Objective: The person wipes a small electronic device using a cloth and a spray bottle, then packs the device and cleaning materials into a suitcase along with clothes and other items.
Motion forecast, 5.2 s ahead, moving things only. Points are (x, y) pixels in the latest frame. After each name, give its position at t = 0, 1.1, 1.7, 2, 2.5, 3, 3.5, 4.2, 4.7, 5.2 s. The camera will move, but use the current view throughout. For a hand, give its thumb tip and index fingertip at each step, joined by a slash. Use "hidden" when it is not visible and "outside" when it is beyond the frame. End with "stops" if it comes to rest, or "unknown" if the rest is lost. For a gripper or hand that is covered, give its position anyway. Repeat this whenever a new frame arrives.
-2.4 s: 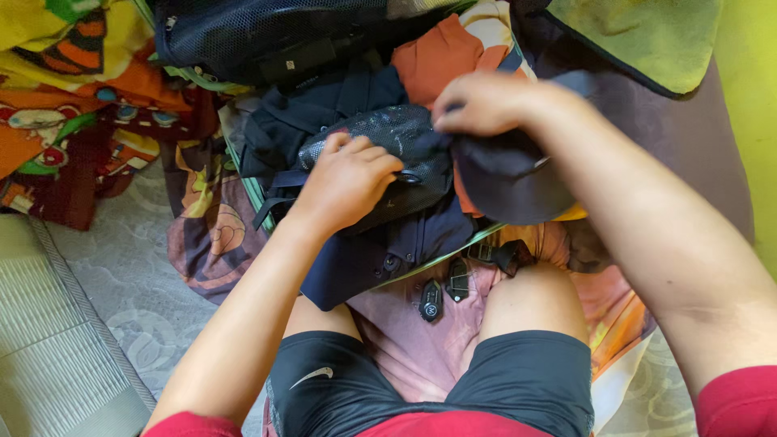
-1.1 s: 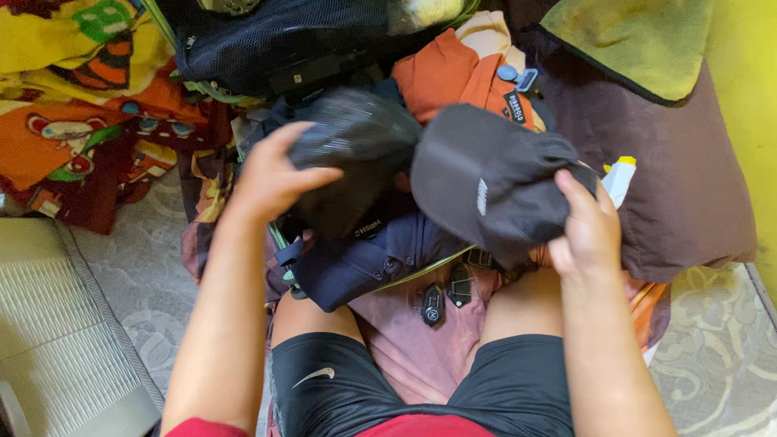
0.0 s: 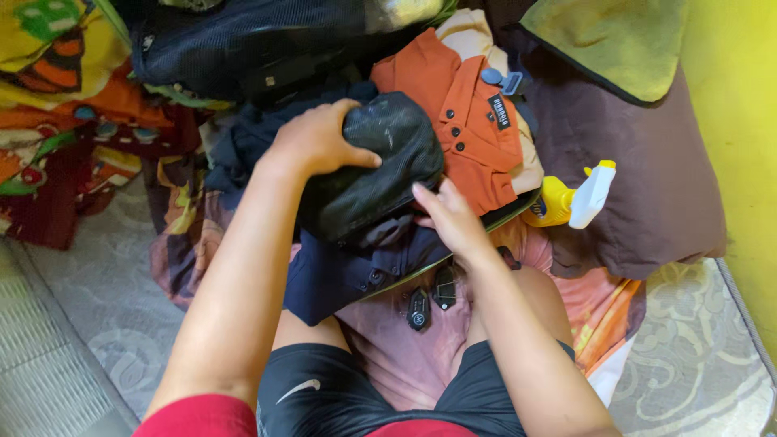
black mesh pouch: (374, 164) (409, 250) stops
green-rimmed suitcase: (376, 170) (350, 174) (347, 162) (364, 170) (439, 214) (408, 203) (394, 224) stops
yellow Pledge spray bottle: (568, 200) (568, 200) (568, 200) (568, 200) (568, 200) (568, 200) (568, 200) (568, 200) (562, 159) (625, 234)
black headlamp with red buttons: (504, 259) (504, 259) (504, 259) (504, 259) (504, 259) (504, 259) (504, 259) (504, 259) (504, 259) (522, 271)
left hand: (374, 166)/(354, 103) (378, 110)/(392, 128) (383, 119)/(389, 131) (386, 147)/(378, 153) (443, 279)/(439, 226) (423, 264)/(416, 215) (478, 380)/(464, 367) (443, 381)/(424, 324) (457, 363)/(476, 336) (537, 328)/(526, 302)
right hand: (419, 188)/(418, 174) (435, 85)/(423, 87) (412, 127)/(395, 89) (395, 150)/(394, 126) (477, 266)/(513, 212) (460, 248)/(499, 187) (499, 301)/(513, 284) (519, 305)/(527, 299) (580, 204)/(627, 184) (692, 313)/(699, 301)

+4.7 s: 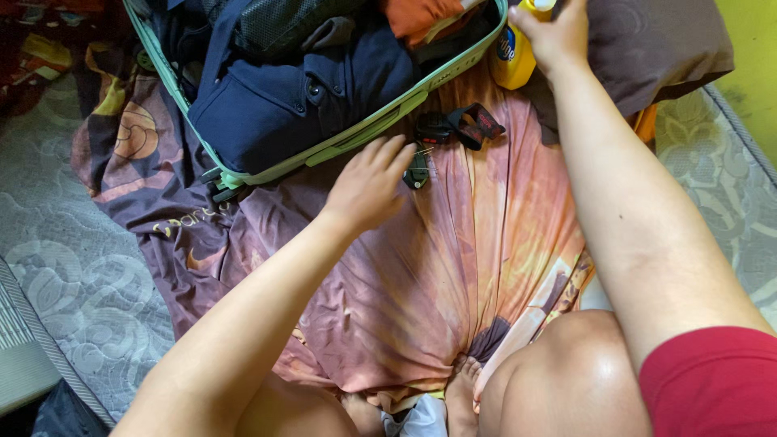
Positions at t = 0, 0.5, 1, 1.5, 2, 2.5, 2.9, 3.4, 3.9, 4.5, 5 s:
yellow Pledge spray bottle: (517, 46) (588, 68) (578, 54) outside (648, 49) (567, 183) (450, 210) (464, 215) (444, 225) (465, 222) (467, 226)
olive and gray cloth: hidden hidden hidden hidden outside (365, 166) stops
black headlamp with red buttons: (455, 126) (472, 115) (330, 71) (341, 81) (345, 83) (342, 126) (345, 137) (356, 138) (370, 147) (386, 164) (383, 171)
left hand: (399, 197)/(410, 143) (476, 124)/(463, 104) (403, 91)/(369, 74) (397, 101)/(366, 85) (400, 97)/(368, 86) (330, 116)/(351, 103) (307, 130)/(336, 131) (310, 128)/(349, 136) (323, 139)/(357, 141) (325, 176)/(365, 133) (389, 204)/(364, 142)
right hand: (515, 16)/outside outside outside outside outside (521, 140)/(503, 100) (417, 215)/(400, 170) (434, 219)/(421, 175) (413, 236)/(397, 187) (445, 230)/(426, 183) (447, 243)/(426, 197)

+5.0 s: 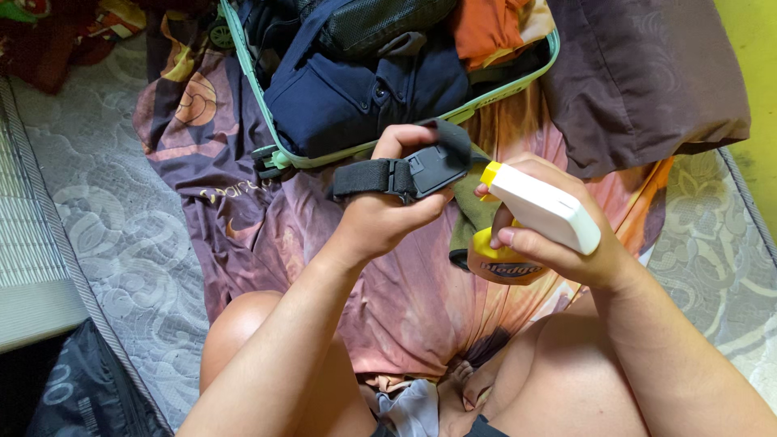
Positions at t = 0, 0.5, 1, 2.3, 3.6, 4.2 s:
yellow Pledge spray bottle: (520, 228) (519, 238) (499, 251) (578, 109) (535, 93) (535, 93)
olive and gray cloth: (471, 212) (471, 212) (471, 212) (471, 212) (432, 144) (545, 150)
black headlamp with red buttons: (431, 170) (413, 177) (415, 188) (406, 180) (414, 200) (420, 176)
left hand: (449, 197)/(435, 137) (411, 148)/(430, 169) (389, 140)/(422, 180) (387, 136)/(444, 175) (382, 135)/(433, 156) (384, 135)/(439, 160)
right hand: (503, 239)/(488, 195) (500, 239)/(484, 195) (468, 252)/(453, 217) (583, 79)/(625, 49) (548, 190)/(529, 172) (547, 202)/(521, 168)

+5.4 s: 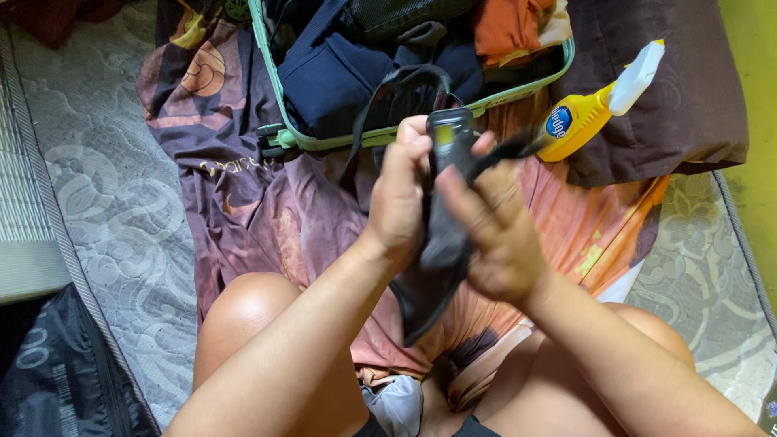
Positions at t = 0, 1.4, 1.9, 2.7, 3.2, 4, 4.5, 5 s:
olive and gray cloth: (439, 255) (535, 222) (497, 210) (507, 183) (521, 215) (449, 264) (546, 168) (453, 244)
black headlamp with red buttons: (449, 140) (482, 159) (475, 191) (481, 174) (556, 125) (449, 176) (454, 202) (430, 231)
left hand: (417, 134)/(456, 140) (488, 194)/(475, 139) (485, 224)/(496, 173) (454, 218)/(455, 197) (400, 199)/(416, 152) (470, 226)/(440, 133) (438, 224)/(451, 133) (451, 237)/(479, 163)
right hand: (459, 233)/(447, 177) (608, 175)/(596, 108) (533, 158)/(483, 159) (500, 209)/(489, 164) (581, 151)/(546, 132) (487, 203)/(451, 170) (610, 173)/(591, 131) (481, 233)/(479, 215)

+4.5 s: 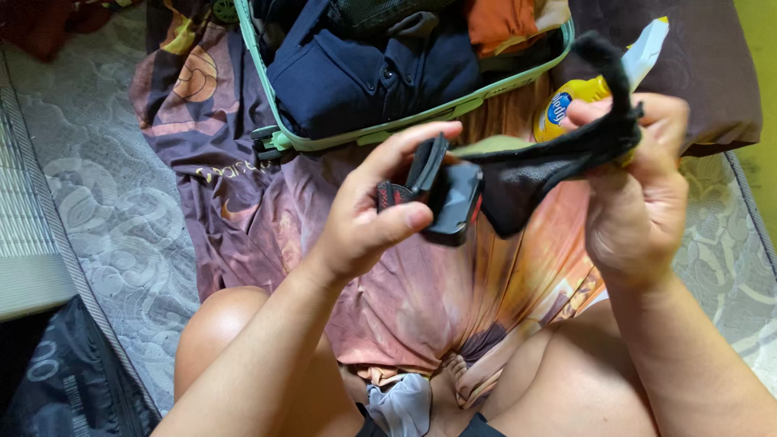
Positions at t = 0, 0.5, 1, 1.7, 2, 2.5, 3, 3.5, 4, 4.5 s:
olive and gray cloth: (546, 158) (453, 239) (422, 231) (418, 233) (395, 230) (393, 224) (533, 185) (510, 210) (461, 215) (540, 161)
black headlamp with red buttons: (447, 197) (425, 228) (440, 205) (436, 203) (433, 192) (420, 208) (408, 228) (400, 191) (411, 190) (423, 160)
left hand: (430, 219)/(443, 126) (445, 233)/(474, 156) (402, 179)/(457, 179) (405, 186)/(448, 177) (385, 165)/(453, 173) (370, 166)/(447, 179) (314, 162)/(452, 187) (326, 135)/(435, 144) (349, 142)/(435, 156) (380, 142)/(415, 118)
right hand: (609, 160)/(589, 117) (479, 227)/(474, 209) (455, 244)/(458, 228) (435, 262)/(439, 218) (426, 275)/(411, 248) (435, 259)/(422, 230) (619, 136)/(616, 137) (581, 173)/(573, 167) (475, 177)/(479, 179) (644, 71)/(650, 79)

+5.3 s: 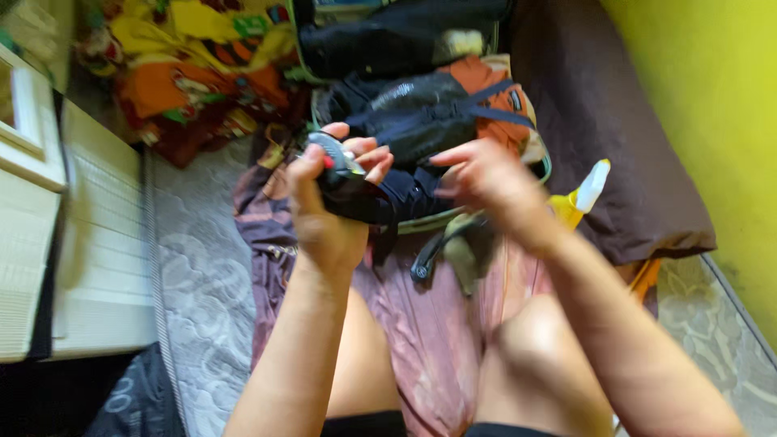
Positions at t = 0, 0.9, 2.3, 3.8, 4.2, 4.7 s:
green-rimmed suitcase: (425, 127) (408, 178) (389, 76) (402, 111) (403, 126) (403, 122)
black headlamp with red buttons: (342, 172) (470, 97) hidden (575, 28) (425, 3) hidden
left hand: (309, 153)/(340, 127) (324, 89)/(305, 100) (327, 26)/(327, 14) (378, 100)/(380, 95) (375, 104)/(375, 101) (377, 89)/(374, 85)
right hand: (471, 166)/(451, 156) (496, 71)/(453, 90) (326, 49)/(332, 52) (549, 50)/(552, 65) outside (387, 78)/(397, 75)

